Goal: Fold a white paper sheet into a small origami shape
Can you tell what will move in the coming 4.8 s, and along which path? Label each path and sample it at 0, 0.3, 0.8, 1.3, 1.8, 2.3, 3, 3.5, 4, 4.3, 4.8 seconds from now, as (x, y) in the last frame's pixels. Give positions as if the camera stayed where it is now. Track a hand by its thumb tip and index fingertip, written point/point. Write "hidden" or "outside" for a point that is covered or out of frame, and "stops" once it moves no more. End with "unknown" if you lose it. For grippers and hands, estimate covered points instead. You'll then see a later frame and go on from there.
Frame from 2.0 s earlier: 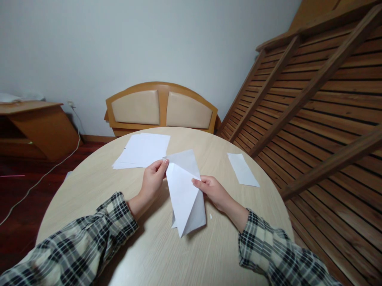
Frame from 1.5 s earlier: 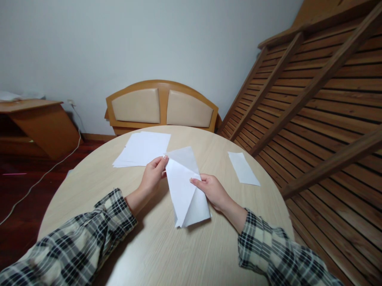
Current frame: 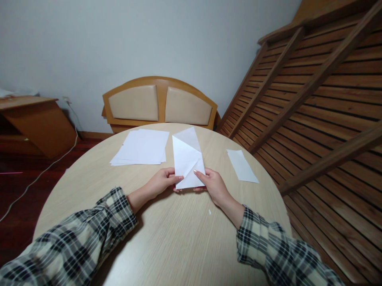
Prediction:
creased folded white paper sheet: (188, 159) (188, 159) (188, 158) (188, 158) (195, 165) (196, 165) (196, 165) (190, 156) (188, 151) (187, 150) (186, 153)
left hand: (186, 178)/(185, 178) (186, 177)/(186, 178) (186, 178)/(186, 177) (185, 177)/(185, 177) (188, 187)/(186, 187) (188, 186)/(185, 188) (188, 185)/(186, 189) (185, 177)/(184, 178) (183, 172)/(181, 176) stops
right hand: (193, 171)/(192, 174) (193, 171)/(193, 173) (193, 171)/(192, 173) (193, 172)/(193, 174) (195, 171)/(194, 167) (195, 170)/(195, 167) (197, 170)/(196, 168) (191, 174)/(192, 172) (200, 165)/(196, 175) (201, 165)/(199, 176) (195, 171)/(196, 177)

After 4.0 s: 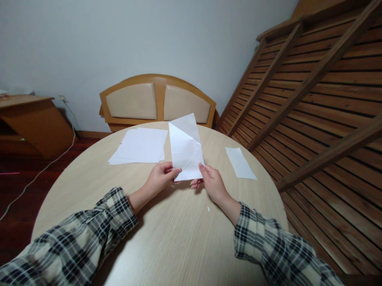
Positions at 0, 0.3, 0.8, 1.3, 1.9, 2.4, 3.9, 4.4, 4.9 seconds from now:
creased folded white paper sheet: (186, 149) (185, 148) (185, 151) (189, 154) (187, 157) (187, 157) (190, 160) (192, 163) (193, 165)
left hand: (182, 170)/(180, 174) (183, 170)/(180, 175) (182, 172)/(179, 176) (184, 175)/(183, 176) (179, 167)/(173, 177) (179, 167)/(172, 177) (182, 170)/(177, 178) (185, 174)/(179, 181) (184, 174)/(177, 181)

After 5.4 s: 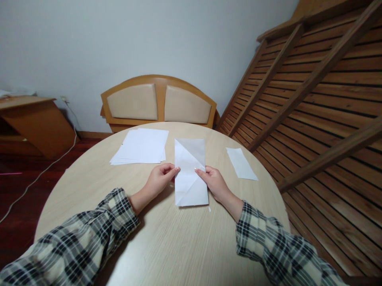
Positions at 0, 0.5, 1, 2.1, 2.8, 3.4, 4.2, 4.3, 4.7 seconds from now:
creased folded white paper sheet: (190, 171) (191, 171) (191, 171) (189, 182) (189, 183) (189, 186) (190, 191) (190, 191) (189, 196)
left hand: (181, 169)/(177, 176) (181, 169)/(177, 177) (181, 169)/(178, 176) (180, 169)/(175, 178) (180, 168)/(178, 176) (181, 171)/(179, 179) (185, 174)/(182, 182) (184, 174)/(180, 182) (186, 176)/(187, 178)

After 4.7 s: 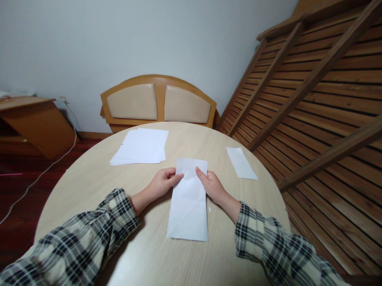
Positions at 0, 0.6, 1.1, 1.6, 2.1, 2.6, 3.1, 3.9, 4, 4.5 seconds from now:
creased folded white paper sheet: (189, 196) (191, 196) (193, 195) (196, 196) (187, 182) (190, 174) (187, 170) (188, 172) stops
left hand: (186, 176)/(187, 178) (186, 176)/(187, 179) (186, 176)/(187, 179) (187, 177)/(187, 181) (175, 166)/(176, 168) (182, 173)/(179, 180) (179, 171)/(177, 179) (182, 173)/(177, 181) (182, 173)/(176, 181) (183, 175)/(180, 183)
right hand: (195, 168)/(189, 177) (201, 164)/(190, 173) (200, 163)/(197, 173) (200, 164)/(198, 173) (197, 166)/(197, 178) (198, 166)/(202, 176) (207, 161)/(201, 172) (200, 165)/(203, 174) stops

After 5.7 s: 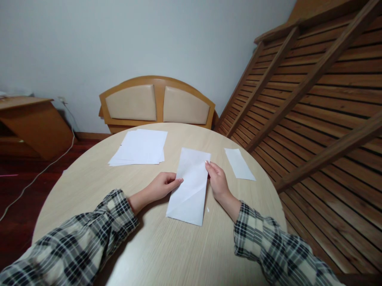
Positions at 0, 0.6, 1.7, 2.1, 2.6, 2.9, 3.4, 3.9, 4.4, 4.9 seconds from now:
creased folded white paper sheet: (190, 184) (190, 188) (187, 174) (185, 170) (183, 171) (183, 171) (185, 171) (185, 171) (187, 174) (189, 184)
left hand: (184, 181)/(175, 190) (184, 183)/(174, 191) (181, 174)/(178, 183) (176, 166)/(175, 175) (177, 167)/(176, 172) (177, 167)/(177, 171) (179, 171)/(181, 169) (177, 170)/(180, 171) (177, 171)/(181, 170) (177, 174)/(181, 172)
right hand: (204, 163)/(205, 171) (209, 161)/(207, 169) (200, 164)/(199, 172) (196, 168)/(198, 176) (198, 166)/(196, 174) (198, 165)/(196, 173) (197, 167)/(195, 171) (197, 169)/(195, 170) (198, 169)/(197, 166) (199, 171)/(196, 169)

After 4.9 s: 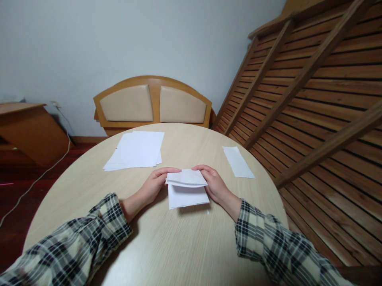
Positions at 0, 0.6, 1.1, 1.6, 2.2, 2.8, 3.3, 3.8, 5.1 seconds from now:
creased folded white paper sheet: (187, 186) (184, 183) (178, 173) (181, 170) (180, 171) (178, 169) (178, 169) (178, 168) (182, 177)
left hand: (174, 176)/(178, 174) (176, 176)/(175, 176) (171, 169)/(167, 155) (177, 173)/(176, 167) (177, 173)/(176, 167) (175, 171)/(174, 165) (175, 171)/(173, 165) (175, 172)/(173, 165) (178, 178)/(178, 171)
right hand: (197, 173)/(193, 171) (197, 171)/(194, 171) (188, 174)/(187, 171) (190, 171)/(190, 170) (190, 171)/(189, 170) (188, 173)/(188, 174) (188, 174)/(188, 174) (187, 174)/(188, 174) (191, 171)/(192, 175)

